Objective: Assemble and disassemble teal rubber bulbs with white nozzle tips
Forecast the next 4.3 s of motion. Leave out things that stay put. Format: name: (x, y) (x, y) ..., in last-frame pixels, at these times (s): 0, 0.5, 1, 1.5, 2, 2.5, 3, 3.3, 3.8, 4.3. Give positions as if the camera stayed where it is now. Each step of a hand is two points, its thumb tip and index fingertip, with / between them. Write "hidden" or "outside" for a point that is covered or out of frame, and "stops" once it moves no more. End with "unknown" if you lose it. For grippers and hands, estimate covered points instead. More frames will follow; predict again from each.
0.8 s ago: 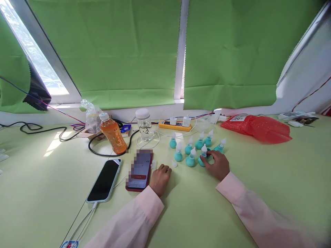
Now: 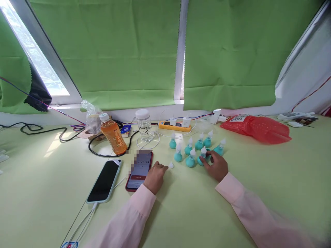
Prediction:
left hand: (158, 171)/(167, 168) (160, 176)/(169, 173) (167, 181)/(174, 182) (174, 182)/(179, 176) (174, 174)/(173, 172) (172, 172)/(172, 171) (172, 173)/(172, 173) stops
right hand: (202, 157)/(205, 155) (202, 157)/(206, 150) (201, 167)/(205, 161) (182, 181)/(181, 178) (181, 172)/(178, 173) (178, 176)/(177, 176) stops

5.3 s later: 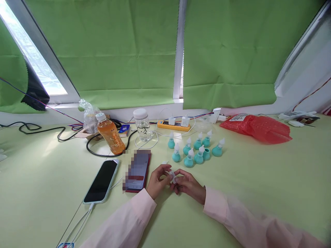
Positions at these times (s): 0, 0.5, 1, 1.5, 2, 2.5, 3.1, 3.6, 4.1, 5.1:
teal rubber bulb: (206, 155) (206, 155) (206, 155) (206, 155) (206, 155) (209, 154) (199, 174) (187, 181) stops
left hand: (174, 176)/(173, 168) (173, 176)/(171, 170) (169, 169)/(169, 167) (174, 173)/(174, 173) (170, 170)/(169, 167) (171, 173)/(171, 171) (172, 176)/(171, 169) (177, 180)/(176, 174) (180, 184)/(181, 181) (167, 172)/(171, 168)
right hand: (176, 179)/(175, 178) (176, 178)/(175, 178) (176, 175)/(175, 178) (177, 175)/(176, 178) (200, 167)/(202, 161) (206, 155)/(207, 153) (197, 178)/(200, 170) (182, 183)/(181, 176) (179, 186)/(179, 181) (178, 184)/(179, 186)

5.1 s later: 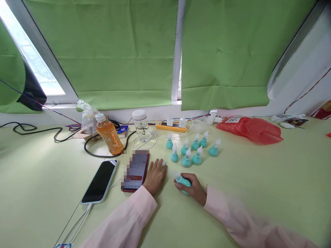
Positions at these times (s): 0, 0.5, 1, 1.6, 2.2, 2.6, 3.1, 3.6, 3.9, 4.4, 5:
teal rubber bulb: (184, 183) (183, 182) (183, 185) (183, 188) (183, 190) (184, 191) (184, 187) (183, 193) (184, 193) (182, 195) (182, 189)
clear plastic nozzle collar: (177, 176) (176, 176) (175, 178) (175, 177) (174, 177) (175, 178) (177, 173) (175, 178) (175, 178) (174, 182) (179, 182)
white nozzle tip: (164, 163) (167, 168) (170, 172) (170, 172) (170, 173) (171, 174) (173, 166) (173, 172) (172, 173) (171, 177) (178, 179)
left hand: (165, 172)/(169, 168) (167, 167)/(170, 163) (169, 171)/(170, 175) (171, 172)/(172, 174) (170, 171)/(170, 175) (172, 173)/(170, 178) (174, 175)/(171, 164) (174, 178)/(175, 168) (174, 177)/(174, 171) (174, 180)/(176, 174) (161, 169)/(167, 163)
right hand: (176, 184)/(177, 185) (175, 184)/(174, 182) (175, 186)/(176, 186) (175, 183)/(176, 186) (175, 182)/(176, 186) (176, 182)/(176, 187) (179, 174)/(176, 183) (178, 174)/(175, 190) (178, 175)/(175, 190) (173, 194)/(176, 193) (184, 176)/(184, 169)

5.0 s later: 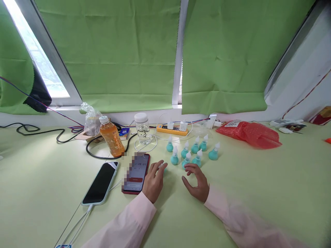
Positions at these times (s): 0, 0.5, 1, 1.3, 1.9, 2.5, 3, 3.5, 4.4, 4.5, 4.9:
teal rubber bulb: (182, 191) (182, 186) (208, 161) (207, 160) (206, 158) (208, 162) (210, 166) stops
clear plastic nozzle collar: (179, 184) (183, 184) (210, 157) (211, 156) (207, 152) hidden hidden hidden hidden hidden hidden
white nozzle tip: (178, 181) (184, 182) (212, 153) (214, 153) (208, 149) hidden hidden hidden hidden hidden hidden
teal rubber bulb: (174, 160) (174, 160) (174, 160) (174, 160) (174, 160) (178, 163) (176, 158) (174, 155) (182, 165) (182, 167) (175, 175)
white nozzle tip with collar: (175, 151) (175, 151) (175, 151) (175, 151) (175, 151) hidden hidden hidden (188, 166) (188, 167) (183, 172)
left hand: (162, 171)/(168, 164) (173, 188)/(176, 178) (171, 186)/(177, 181) (172, 185)/(176, 182) (172, 187)/(177, 184) (188, 174)/(188, 159) (177, 166)/(177, 155) (176, 158)/(174, 152) (185, 172)/(184, 165) (186, 173)/(185, 167) (182, 179)/(179, 175)
right hand: (185, 178)/(184, 171) (182, 189)/(181, 181) (205, 159)/(209, 155) (205, 158)/(210, 152) (206, 158)/(214, 152) (191, 163)/(194, 155) (185, 165)/(190, 157) (184, 163)/(186, 159) (185, 159)/(184, 157) (186, 159)/(185, 157) (181, 162)/(180, 158)

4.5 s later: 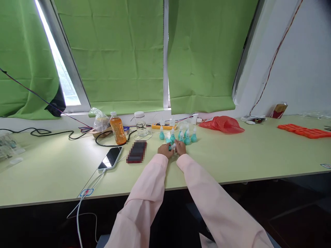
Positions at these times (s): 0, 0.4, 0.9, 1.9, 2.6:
teal rubber bulb: (170, 147) (164, 152) (163, 151) stops
white nozzle tip with collar: (174, 146) (170, 149) stops
left hand: (173, 150)/(172, 146) (169, 152)/(167, 151) (166, 152)/(163, 149) (168, 152)/(167, 149) (170, 151)/(166, 150)
right hand: (173, 142)/(172, 141) (169, 144)/(169, 143) (168, 148)/(170, 148) (167, 146)/(167, 147) (167, 145)/(171, 151)

